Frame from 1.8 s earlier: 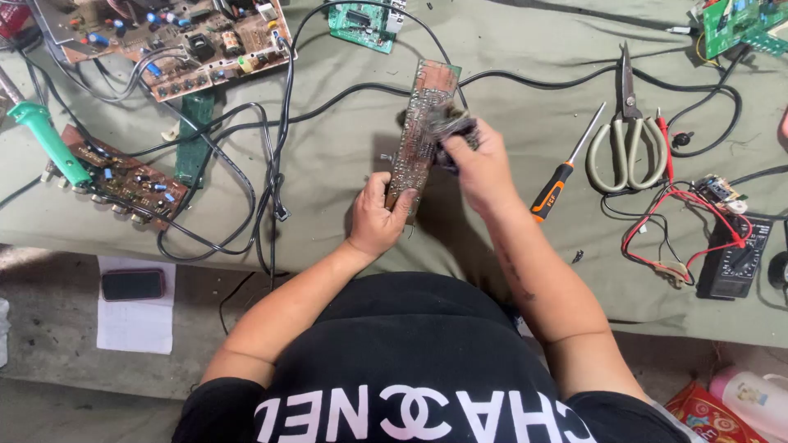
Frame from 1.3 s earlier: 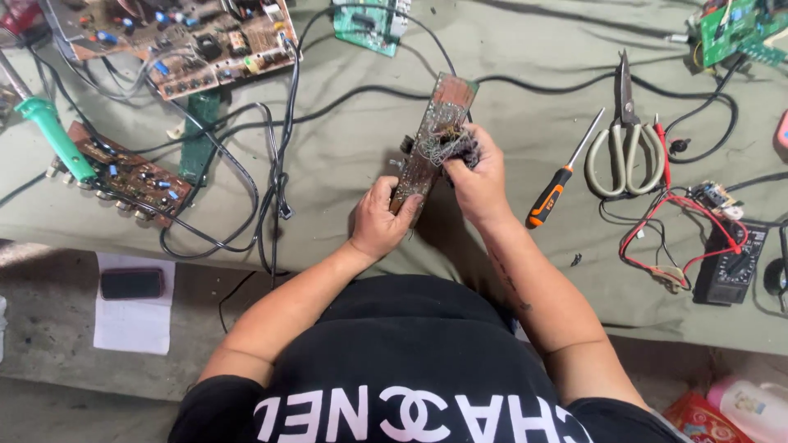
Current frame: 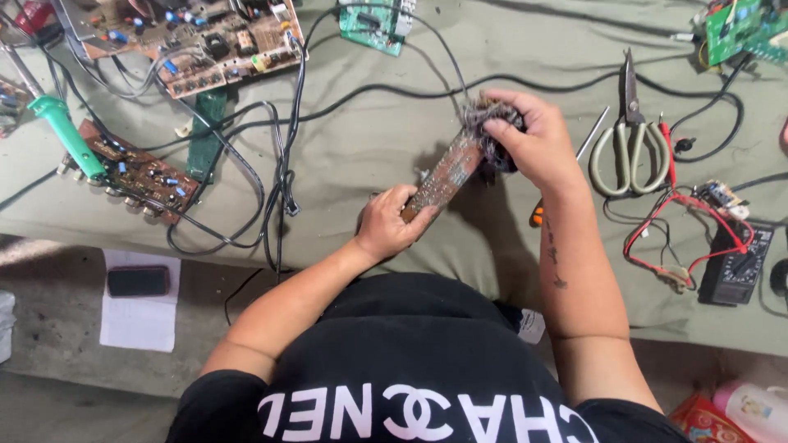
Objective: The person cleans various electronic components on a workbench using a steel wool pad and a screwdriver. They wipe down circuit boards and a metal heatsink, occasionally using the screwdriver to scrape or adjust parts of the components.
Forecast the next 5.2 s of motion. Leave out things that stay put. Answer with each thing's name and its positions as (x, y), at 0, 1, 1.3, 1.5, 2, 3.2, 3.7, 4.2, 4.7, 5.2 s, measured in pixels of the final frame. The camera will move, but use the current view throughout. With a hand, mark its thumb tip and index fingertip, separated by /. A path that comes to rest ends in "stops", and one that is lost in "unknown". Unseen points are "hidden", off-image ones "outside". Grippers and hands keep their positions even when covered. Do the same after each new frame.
long copper and green circuit board: (451, 170) (448, 173) (440, 173) (451, 173) (440, 171) (412, 142) (380, 145) (380, 145) (424, 164) (431, 160)
dark frayed steel wool pad: (495, 133) (501, 126) (494, 123) (496, 135) (473, 129) (506, 136) (478, 175) (483, 161) (513, 162) (496, 163)
left hand: (433, 210)/(417, 195) (432, 209)/(416, 195) (436, 223)/(410, 194) (441, 224)/(416, 188) (443, 225)/(415, 197) (423, 206)/(395, 194) (390, 210)/(399, 184) (384, 208)/(399, 184) (422, 227)/(400, 202) (422, 225)/(399, 202)
right hand: (486, 117)/(487, 89) (495, 107)/(498, 91) (499, 98)/(491, 87) (481, 122)/(491, 95) (448, 119)/(465, 99) (520, 103)/(519, 101) (457, 170)/(458, 147) (478, 133)/(475, 131) (544, 113)/(535, 118) (491, 134)/(489, 129)

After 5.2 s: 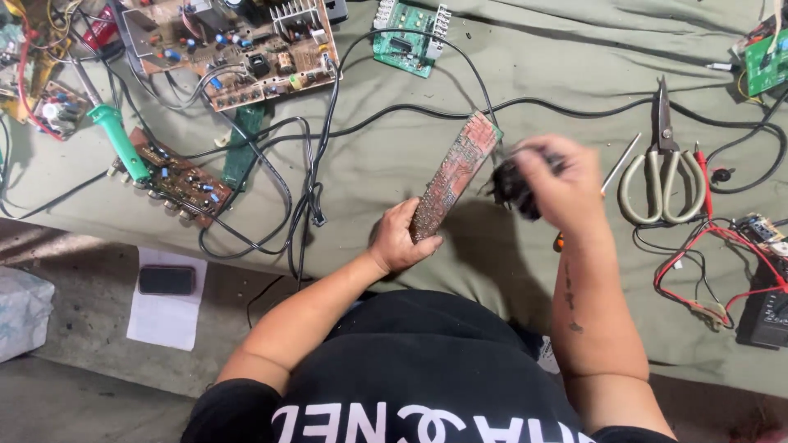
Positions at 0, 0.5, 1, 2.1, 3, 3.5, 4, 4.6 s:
long copper and green circuit board: (456, 177) (443, 170) (436, 162) (447, 155) (457, 205) (512, 197) (519, 197) (551, 194)
dark frayed steel wool pad: (522, 183) (532, 186) (482, 181) (458, 191) (416, 205) (448, 216) (417, 223) (417, 206)
left hand: (443, 241)/(422, 217) (437, 237)/(425, 213) (434, 227)/(426, 204) (445, 229)/(427, 200) (413, 204)/(425, 187) (419, 221)/(439, 216) (411, 238)/(422, 212) (421, 239)/(413, 208)
right hand: (518, 155)/(517, 149) (533, 171)/(530, 119) (487, 151)/(481, 141) (444, 188)/(450, 183) (431, 216)/(427, 207) (497, 192)/(489, 192) (490, 192)/(472, 190) (526, 184)/(508, 181)

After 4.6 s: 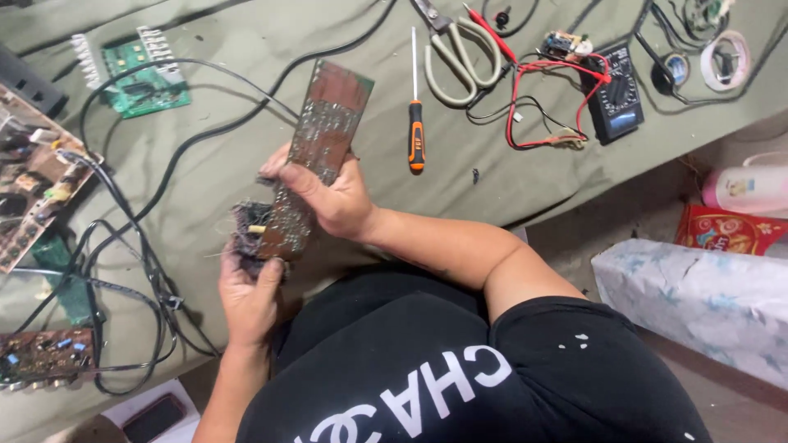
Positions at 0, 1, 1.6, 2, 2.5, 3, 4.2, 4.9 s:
long copper and green circuit board: (315, 160) (305, 171) (317, 154) (309, 159) (303, 175) (289, 195) (310, 165) (273, 237)
dark frayed steel wool pad: (251, 234) (246, 195) (242, 212) (267, 224) (249, 229) (226, 235) (199, 229) (146, 197)
left hand: (275, 259)/(251, 237) (256, 252)/(256, 205) (229, 259)/(230, 211) (275, 263)/(260, 233) (286, 261)/(288, 233) (273, 279)/(239, 227) (219, 275)/(233, 235) (167, 244)/(162, 215)
right hand: (282, 169)/(271, 174) (276, 184)/(265, 187) (288, 162)/(273, 171) (289, 146)/(271, 169) (273, 181)/(266, 199) (250, 232)/(251, 233) (284, 141)/(259, 170) (262, 259)/(240, 282)

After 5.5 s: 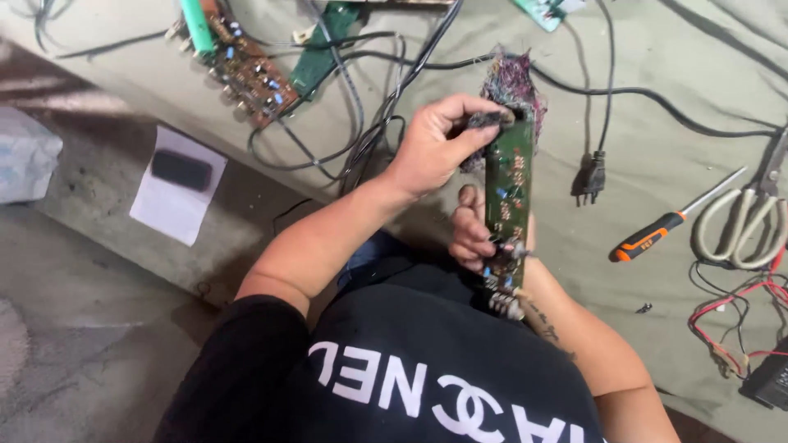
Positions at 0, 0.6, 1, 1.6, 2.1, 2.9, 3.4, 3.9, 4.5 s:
long copper and green circuit board: (508, 209) (492, 212) (490, 209) (524, 193) (685, 132) (522, 139) stops
dark frayed steel wool pad: (507, 98) (475, 104) (480, 98) (440, 119) (343, 97) (340, 129) (254, 108) (170, 86) (277, 35)
left hand: (499, 133)/(505, 108) (487, 134)/(483, 117) (491, 131)/(493, 114) (441, 119)/(446, 97) (327, 86)/(322, 69) (323, 133)/(311, 112) unknown
right hand: (518, 212)/(473, 209) (523, 202)/(452, 193) (519, 204)/(449, 198) (534, 206)/(490, 170) (646, 150)/(691, 111) (554, 166)/(607, 141) (654, 221)/(692, 215) (581, 193)/(604, 178) (555, 166)/(570, 155)

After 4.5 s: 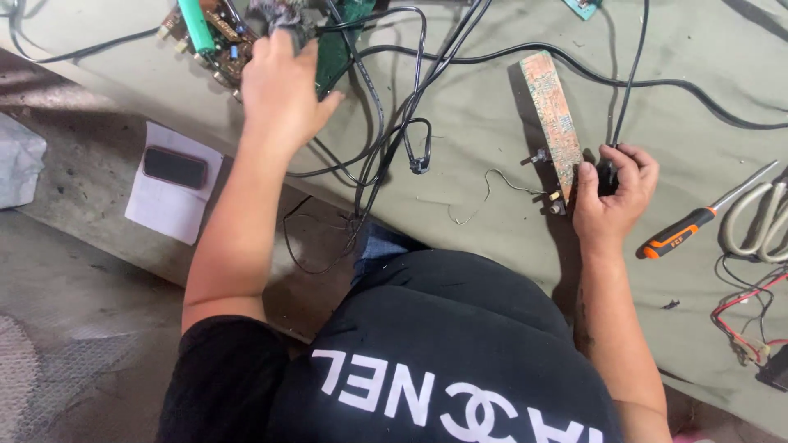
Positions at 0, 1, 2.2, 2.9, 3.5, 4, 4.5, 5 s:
dark frayed steel wool pad: (281, 22) (307, 110) (343, 134) (344, 56) (366, 29) (230, 46) (302, 62) (382, 79)
brown board with black strip and green back: (337, 47) (376, 46) (412, 72) (400, 55) (459, 42) (504, 56) (472, 108) (585, 62)
tangled black cable: (377, 117) (355, 120) (374, 122) (342, 117) (380, 84) (385, 78) (409, 87) (440, 99)
left hand: (340, 88)/(309, 45) (341, 101)/(322, 106) (373, 116)/(388, 116) (338, 92)/(355, 77) (363, 54)/(367, 35) (200, 30)/(193, 10) unknown
right hand: (588, 161)/(603, 149) (590, 159)/(605, 148) (424, 178)/(424, 146) (455, 44)/(476, 7) (535, 31)/(529, 25) (562, 61)/(568, 63) (465, 107)/(467, 96) (605, 79)/(601, 55)

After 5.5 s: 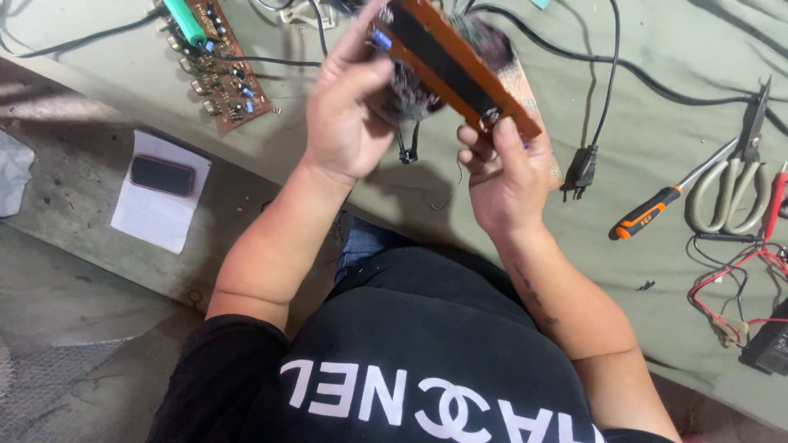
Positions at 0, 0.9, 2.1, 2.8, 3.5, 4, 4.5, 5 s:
dark frayed steel wool pad: (437, 74) (437, 79) (454, 76) (421, 80) (422, 55) (377, 64) (370, 45) (352, 28)
brown board with black strip and green back: (453, 64) (448, 90) (452, 107) (428, 112) (447, 108) (486, 75) outside outside
left hand: (385, 64)/outside (429, 65)/(411, 10) (444, 83)/(440, 18) (424, 59)/(417, 34) (415, 54)/(396, 13) (377, 63)/(357, 19) (348, 62)/(346, 7) (356, 61)/(349, 16)
right hand: (506, 121)/(510, 111) (458, 165)/(457, 156) (442, 188)/(428, 177) (434, 192)/(423, 188) (463, 171)/(450, 162) (502, 161)/(484, 154) outside outside

